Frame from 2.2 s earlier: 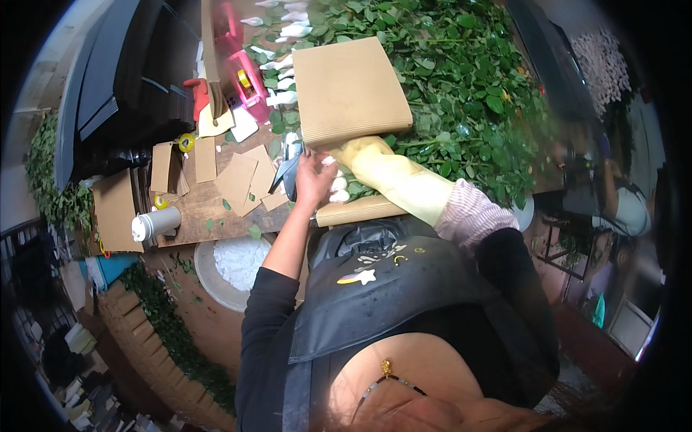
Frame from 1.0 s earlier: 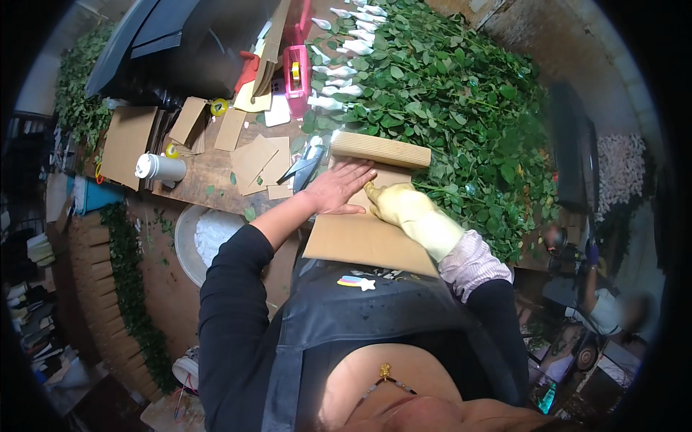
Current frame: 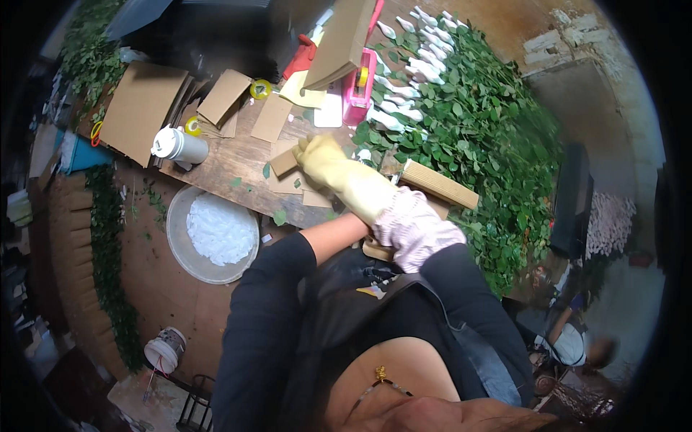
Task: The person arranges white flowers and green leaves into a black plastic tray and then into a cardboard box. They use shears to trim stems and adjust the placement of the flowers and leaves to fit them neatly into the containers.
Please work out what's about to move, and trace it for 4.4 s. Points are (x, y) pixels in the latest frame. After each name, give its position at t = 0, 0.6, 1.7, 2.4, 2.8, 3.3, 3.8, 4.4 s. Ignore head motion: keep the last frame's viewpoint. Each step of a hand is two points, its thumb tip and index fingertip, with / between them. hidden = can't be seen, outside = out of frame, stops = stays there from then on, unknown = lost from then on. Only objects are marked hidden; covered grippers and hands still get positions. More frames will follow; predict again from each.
small flat cardboard piece: (287, 161) (404, 213) (443, 216) (443, 216) (443, 216) (443, 216) (443, 216) hidden
white rose with leafy stem: hidden hidden (488, 193) (428, 248) stops
white rose with leafy stem: hidden hidden hidden (502, 147) (527, 142) (466, 246) (433, 240) (433, 240)
pale rose with leafy stem: hidden hidden hidden hidden hidden hidden (511, 156) (453, 248)
left hand: (411, 209)/(428, 212) (384, 219)/(398, 201) (381, 224)/(385, 217) (382, 237)/(387, 223) (380, 241)/(387, 229) (385, 239)/(397, 199) (388, 227)/(390, 216) (381, 222)/(393, 197)
right hand: (307, 150)/(304, 141) (408, 217)/(408, 228) (505, 219)/(509, 201) (502, 159)/(505, 145) (527, 161)/(532, 140) (493, 263)/(490, 253) (490, 157)/(492, 149) (477, 257)/(476, 253)

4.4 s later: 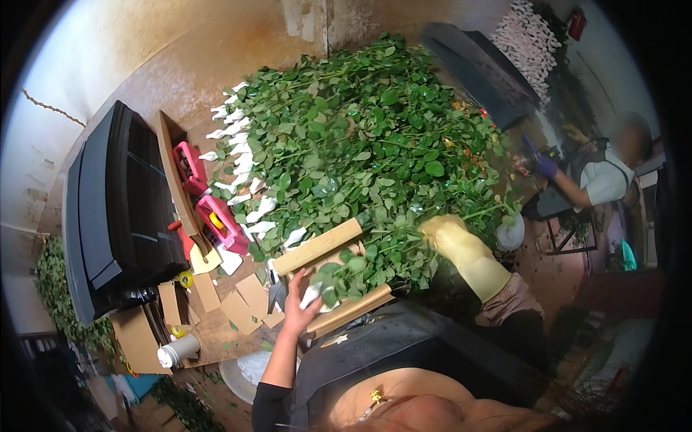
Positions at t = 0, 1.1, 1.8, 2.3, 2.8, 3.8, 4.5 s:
pale rose with leafy stem: (402, 248) (363, 262) stops
pink rose with leafy stem: hidden (364, 196) (343, 129) (371, 190) (379, 229) (352, 245) (336, 250)
white mesh bud sleeves: hidden hidden hidden (288, 212) (318, 252) (313, 258) (313, 264)
left hand: (321, 298)/(309, 275) (324, 301)/(320, 281) (322, 288)/(318, 282) (325, 280)/(319, 273) (322, 277)/(306, 263) (323, 275)/(307, 259) (305, 273)/(307, 268)
right hand: (426, 235)/(421, 232) (368, 200)/(358, 193) (367, 131)/(362, 130) (441, 194)/(426, 184) (435, 218)/(426, 210) (352, 263)/(345, 245) (329, 257)/(334, 249)

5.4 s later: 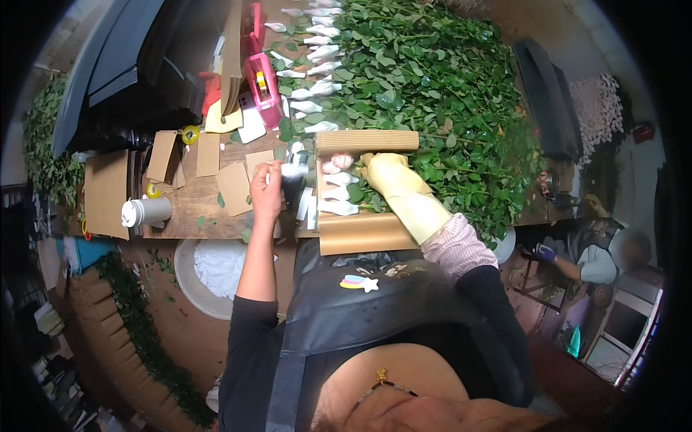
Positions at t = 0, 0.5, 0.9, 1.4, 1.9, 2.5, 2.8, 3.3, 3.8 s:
white mesh bud sleeves: (288, 171) (305, 187) (308, 190) (312, 181) (315, 195) (314, 216) (296, 214) (289, 206) (289, 206)
left hand: (289, 167)/(289, 178) (311, 178)/(314, 188) (317, 183)/(311, 188) (296, 175)/(303, 184) (332, 191)/(323, 199) (338, 199)/(329, 205) (287, 197)/(295, 199) (320, 203)/(296, 185) (354, 215)/(335, 171)
right hand: (358, 174)/(366, 161) (359, 183)/(365, 162) (370, 177)/(368, 153) (361, 181)/(368, 174) (365, 195)/(365, 185) (367, 209)/(365, 199) (364, 210)/(368, 204) (365, 199)/(377, 196) (357, 198)/(364, 191)

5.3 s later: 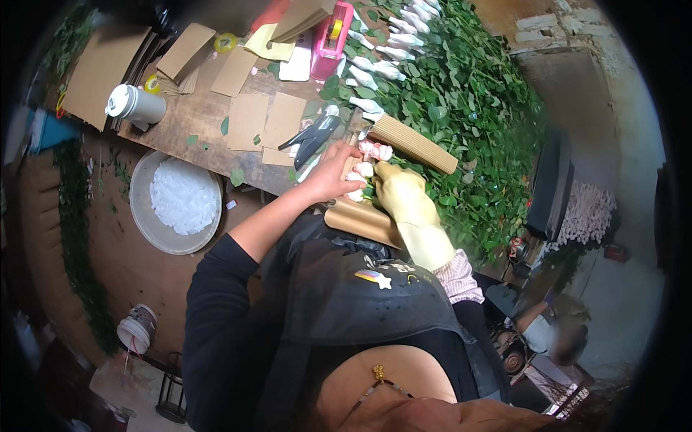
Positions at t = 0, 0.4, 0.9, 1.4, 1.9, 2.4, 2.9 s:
pale rose with leafy stem: (384, 177) (385, 178) (398, 191) (381, 193) (380, 193) hidden hidden
pink rose with leafy stem: (407, 164) (407, 164) (407, 164) (407, 164) (407, 164) (407, 164) (391, 174)
left hand: (362, 185)/(360, 160) (360, 188)/(365, 164) (355, 187)/(357, 174) (352, 187)/(355, 175) (348, 183)/(353, 173) (348, 185)/(348, 168) (350, 184)/(345, 146)
right hand: (379, 178)/(381, 174) (375, 179)/(380, 174) (386, 183)/(385, 182) (372, 199)/(377, 186) (363, 196)/(379, 190) (421, 197)/(421, 181) (379, 180)/(384, 171)

